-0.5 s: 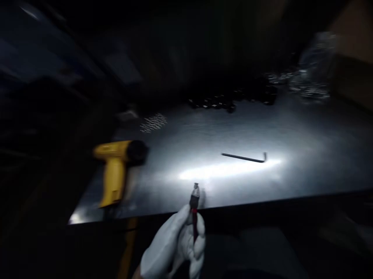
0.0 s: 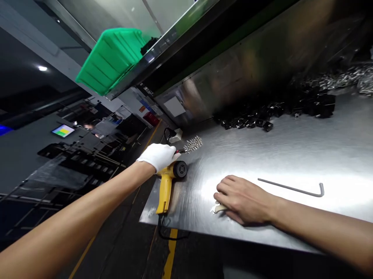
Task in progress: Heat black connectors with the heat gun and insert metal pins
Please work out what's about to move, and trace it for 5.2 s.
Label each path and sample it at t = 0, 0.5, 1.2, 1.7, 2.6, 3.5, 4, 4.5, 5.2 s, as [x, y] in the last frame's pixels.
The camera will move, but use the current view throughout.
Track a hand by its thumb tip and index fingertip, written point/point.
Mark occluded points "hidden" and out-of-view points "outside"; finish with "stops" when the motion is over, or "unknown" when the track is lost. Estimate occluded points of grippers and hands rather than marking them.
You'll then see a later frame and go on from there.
yellow heat gun: [168, 178] [168, 178] [168, 178] [168, 178] [168, 178] [168, 178] [168, 178] [169, 181] [265, 148]
red and black pliers: [178, 152] [185, 150] [185, 148] [192, 142] [220, 126] [188, 175] [135, 247] [133, 270] [177, 196]
beige-handled cutters: [219, 208] [221, 206] [222, 205] [220, 205] [220, 203] [228, 188] [232, 187] stops
black connector: hidden hidden hidden hidden hidden [197, 157] [134, 226] [130, 244] [180, 182]
left hand: [181, 153]/[170, 156] [185, 151]/[177, 151] [180, 144]/[179, 145] [193, 144]/[188, 137] [221, 130]/[213, 127] [193, 182]/[195, 182] [146, 252]/[150, 245] [141, 271]/[147, 269] [186, 195]/[187, 198]
right hand: [223, 208]/[221, 200] [225, 206]/[223, 201] [225, 208]/[224, 200] [225, 210]/[223, 198] [223, 206]/[222, 197] [229, 191]/[225, 182] unknown

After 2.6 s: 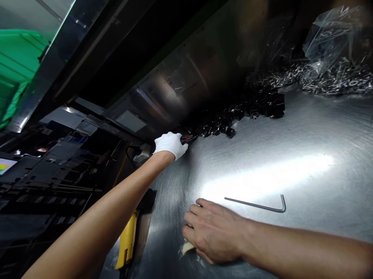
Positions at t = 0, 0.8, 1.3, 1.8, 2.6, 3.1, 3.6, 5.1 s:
yellow heat gun: [131, 229] [131, 229] [131, 229] [130, 225] [222, 176] [225, 176] hidden [229, 173]
red and black pliers: [186, 139] [140, 225] outside outside [134, 252] [142, 246] [137, 240] [144, 241]
beige-handled cutters: [188, 247] [198, 220] [202, 219] stops
black connector: hidden [150, 196] outside outside [137, 229] [150, 221] [140, 216] [150, 215]
left hand: [187, 144]/[180, 141] [147, 234]/[151, 233] outside outside [144, 248]/[150, 248] [154, 244]/[157, 242] [148, 242]/[155, 236] [154, 243]/[159, 237]
right hand: [191, 250]/[191, 235] [198, 225]/[194, 211] unknown

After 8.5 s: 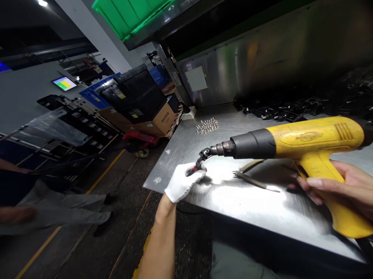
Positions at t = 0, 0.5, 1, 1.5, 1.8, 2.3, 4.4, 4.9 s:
red and black pliers: [195, 167] [195, 168] [196, 168] [196, 168] [196, 169] [198, 169] [190, 179] [192, 177]
black connector: [205, 153] [206, 153] [206, 153] [206, 153] [207, 152] [206, 151] [201, 170] [204, 169]
left hand: [206, 172]/[205, 173] [206, 173]/[205, 174] [206, 173]/[206, 172] [205, 173]/[207, 172] [206, 173]/[207, 171] [207, 170]/[208, 171] [197, 192]/[200, 197] [199, 191]/[204, 194]

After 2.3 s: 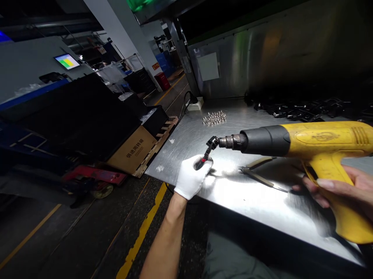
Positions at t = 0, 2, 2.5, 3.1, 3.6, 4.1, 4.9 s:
red and black pliers: [203, 160] [196, 168] stops
black connector: [213, 143] [207, 161] [210, 160] stops
left hand: [212, 161]/[213, 163] [202, 182]/[204, 187] [204, 181]/[208, 185] stops

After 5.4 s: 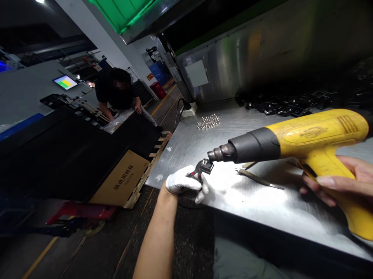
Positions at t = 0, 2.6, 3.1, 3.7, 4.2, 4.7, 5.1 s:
yellow heat gun: [312, 140] hidden [170, 155] stops
red and black pliers: [194, 174] hidden [260, 145] [259, 146] [258, 152] [261, 156] [262, 153]
metal hex key: hidden hidden hidden [326, 132] [324, 141] [325, 150] [318, 149]
black connector: [206, 165] hidden [278, 128] [279, 135] [275, 143] [279, 149] [277, 148]

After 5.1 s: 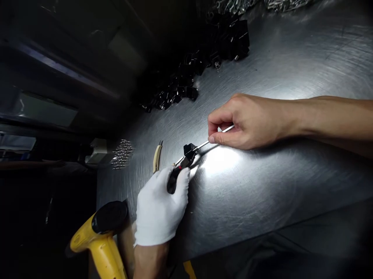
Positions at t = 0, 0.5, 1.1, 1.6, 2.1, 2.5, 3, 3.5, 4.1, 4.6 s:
red and black pliers: [178, 170] [179, 168] [182, 168] [184, 167] [184, 166] [186, 168] [188, 169] [190, 169] [188, 172] [186, 190]
metal hex key: [210, 141] [207, 141] [209, 142] [210, 143] [210, 145] [212, 146] [213, 148] [213, 149] [211, 149] [211, 162]
black connector: [190, 150] [191, 148] [191, 149] [192, 149] [192, 148] [193, 149] [195, 149] [195, 150] [192, 152] [192, 164]
left hand: [185, 173]/[181, 170] [187, 169]/[183, 171] [189, 168]/[183, 174] [191, 168]/[184, 175] [192, 168]/[184, 177] [194, 168]/[184, 179] [196, 169]/[186, 179] [198, 168]/[188, 180] [199, 172]/[187, 183] [193, 190]/[185, 197]
right hand: [212, 138]/[217, 143] [210, 137]/[215, 139] [214, 138]/[217, 143] [217, 140]/[220, 145] [216, 141]/[217, 148] [218, 142]/[220, 149] [219, 145]/[221, 151] [218, 148]/[221, 150] [219, 146]/[219, 149] [218, 160]/[225, 164]

